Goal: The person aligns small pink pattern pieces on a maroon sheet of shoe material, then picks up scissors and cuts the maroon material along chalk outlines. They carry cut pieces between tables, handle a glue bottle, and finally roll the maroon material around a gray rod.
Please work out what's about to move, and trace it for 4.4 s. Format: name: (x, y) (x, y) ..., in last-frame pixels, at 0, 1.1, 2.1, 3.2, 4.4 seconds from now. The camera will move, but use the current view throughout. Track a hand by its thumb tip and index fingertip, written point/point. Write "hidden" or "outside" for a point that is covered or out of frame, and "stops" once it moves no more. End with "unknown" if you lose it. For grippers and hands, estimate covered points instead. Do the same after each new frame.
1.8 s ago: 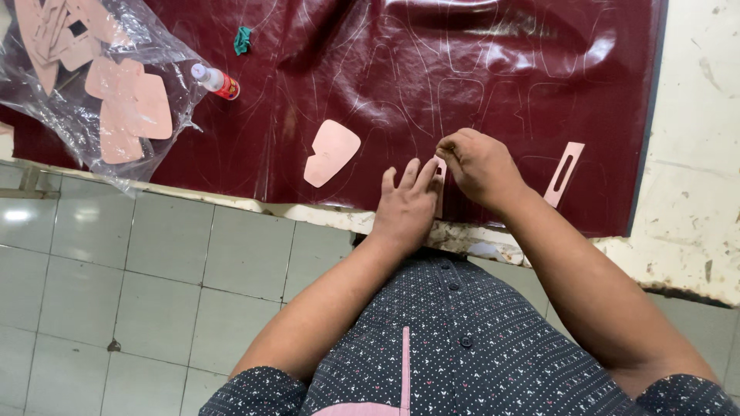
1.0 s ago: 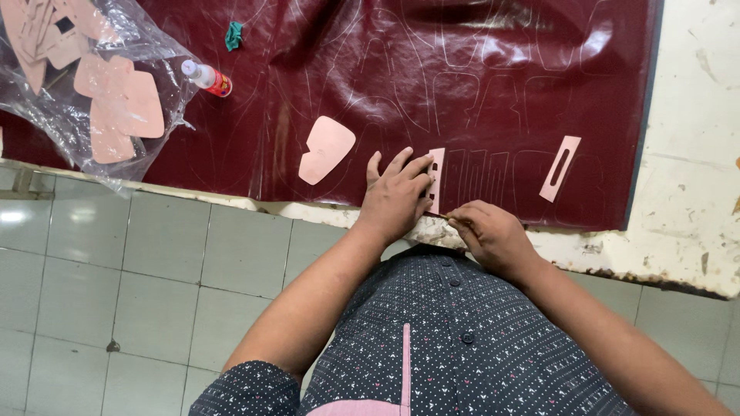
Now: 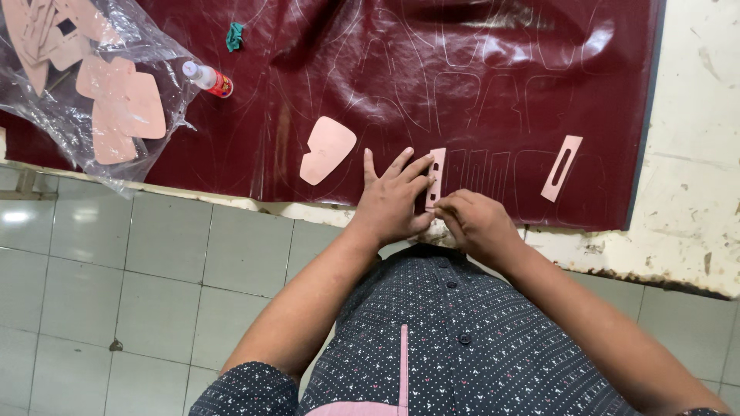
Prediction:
thin gold marking pen: (437, 209) (441, 199) (449, 166) (443, 177) hidden
left hand: (426, 215)/(427, 182) (430, 206)/(429, 173) (428, 205)/(426, 179) (425, 204)/(426, 177) (357, 197)/(348, 175)
right hand: (438, 212)/(439, 207) (441, 202)/(445, 198) (448, 168)/(450, 163) (443, 182)/(442, 175) (472, 197)/(488, 174)

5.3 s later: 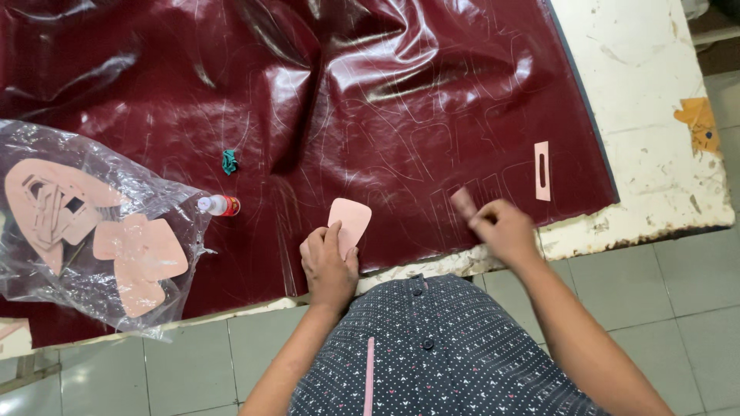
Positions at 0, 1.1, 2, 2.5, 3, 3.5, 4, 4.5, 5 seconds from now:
pink pattern strip with small holes: (466, 207) (407, 224) (296, 122) (283, 118) (296, 131) (249, 144) stops
pink pattern strip with long slot: (542, 171) hidden (273, 134) (260, 133) (272, 133) (225, 144) stops
rounded notched pink pattern piece: (347, 226) (386, 243) (289, 158) (277, 155) (286, 153) (240, 166) stops
thin gold marking pen: hidden hidden (302, 134) (282, 128) (272, 133) (259, 138) stops
left hand: (355, 251)/(335, 222) (387, 259)/(387, 250) (279, 336)/(273, 332) (226, 346)/(222, 340) (167, 349)/(165, 344) (97, 274)/(69, 289) (142, 255)/(104, 229) (67, 384)/(51, 380) outside
right hand: (472, 224)/(478, 222) (414, 245)/(405, 235) (298, 149)/(308, 142) (290, 143)/(302, 132) (309, 135)/(310, 116) (281, 179)/(288, 159) (209, 291)/(205, 234) (229, 239)/(233, 214) (128, 279)/(127, 262)

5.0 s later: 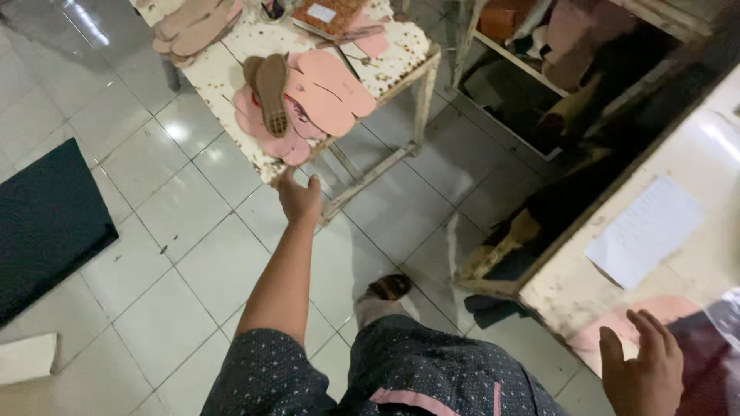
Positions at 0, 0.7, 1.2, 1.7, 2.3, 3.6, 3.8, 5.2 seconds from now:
orange-handled scissors: hidden (274, 119) (252, 108) (228, 95) (483, 175) outside outside outside
left hand: (316, 173)/(295, 162) (271, 105)/(258, 118) (272, 101)/(267, 111) (206, 87)/(211, 96) (410, 185)/(415, 184) outside outside outside
right hand: (608, 336)/(632, 328) (593, 364)/(596, 353) (593, 364)/(605, 355) (591, 348)/(594, 344) (568, 337)/(601, 319) outside outside outside

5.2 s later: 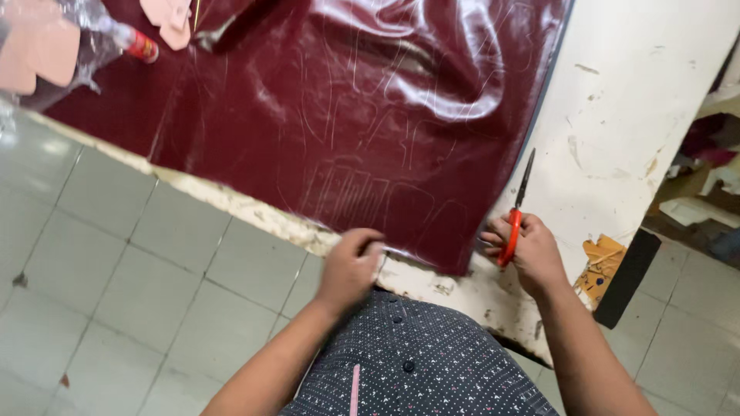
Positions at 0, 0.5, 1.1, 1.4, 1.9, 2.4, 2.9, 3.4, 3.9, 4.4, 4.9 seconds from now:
orange-handled scissors: (516, 213) (549, 239) (522, 238) (522, 239) (522, 241) (514, 237) (504, 231) (501, 230) (490, 229) (482, 224) (469, 219)
glossy maroon sheet: (335, 104) (343, 118) (356, 132) (355, 136) (355, 139) (359, 139) (364, 140) (365, 142) (365, 139) (372, 138) (379, 135)
left hand: (378, 246)/(378, 238) (482, 243)/(468, 231) (480, 241)/(477, 235) (481, 242)/(478, 234) (478, 245)/(477, 236) (483, 248)/(481, 234) (482, 249)/(482, 237) (482, 250)/(482, 238) (476, 254)/(478, 245) (477, 260)/(477, 249) (477, 262)/(478, 252)
right hand: (500, 219)/(502, 218) (539, 248)/(538, 248) (515, 251)/(528, 251) (516, 251)/(530, 254) (513, 251)/(529, 258) (507, 248)/(524, 256) (497, 241)/(511, 251) (495, 239)/(507, 245) (486, 234)/(495, 243) (475, 231)/(488, 239) (465, 226)/(479, 232)

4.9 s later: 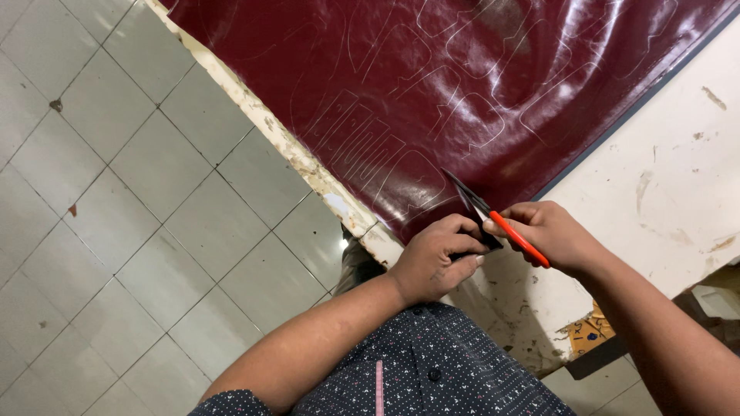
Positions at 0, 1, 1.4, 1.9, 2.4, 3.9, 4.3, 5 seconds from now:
orange-handled scissors: (493, 215) (458, 185) (455, 183) (447, 171) (436, 164) (405, 133) (392, 116) (427, 161)
glossy maroon sheet: (434, 83) (443, 75) (444, 76) (441, 72) (432, 72) (424, 75) (425, 76) (366, 31)
left hand: (480, 262)/(485, 253) (459, 272)/(468, 265) (456, 278)/(463, 271) (444, 282)/(454, 277) (434, 287)/(445, 279) (429, 301)/(440, 289) (432, 303)/(443, 293) (358, 196)/(353, 177)
right hand: (485, 221)/(496, 233) (453, 192)/(464, 205) (446, 188)/(463, 205) (437, 178)/(455, 191) (427, 171)/(445, 184) (395, 138)/(413, 155) (378, 118)/(404, 141) (416, 185)/(448, 175)

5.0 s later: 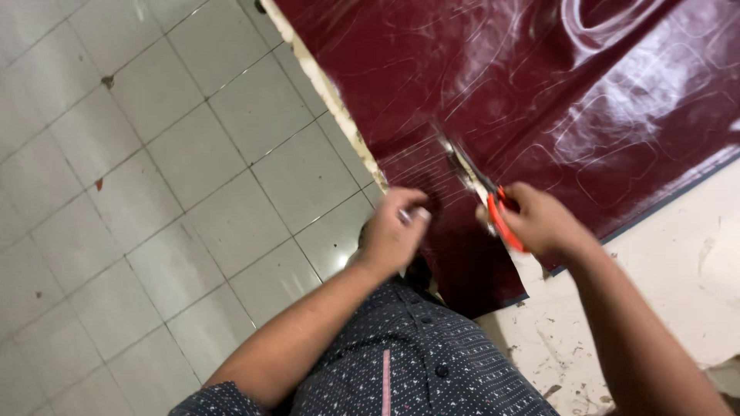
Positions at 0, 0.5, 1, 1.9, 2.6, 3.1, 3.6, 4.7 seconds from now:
orange-handled scissors: (490, 194) (543, 258) (385, 271) (360, 246) (368, 220) (370, 221) (384, 211) (389, 207)
glossy maroon sheet: (520, 116) (520, 116) (520, 116) (444, 82) (443, 86) (443, 86) (443, 79) (437, 73)
left hand: (423, 215)/(419, 197) (363, 165)/(365, 174) (377, 154)/(386, 169) (401, 174)/(396, 181) (398, 179)/(396, 184) (397, 179)/(394, 186) (398, 177)/(390, 186) (394, 176)/(380, 186)
right hand: (479, 214)/(506, 211) (545, 272)/(557, 261) (382, 265)/(377, 264) (358, 242)/(346, 239) (364, 211)/(349, 220) (367, 214)/(348, 219) (379, 204)/(364, 210) (387, 200)/(369, 204)

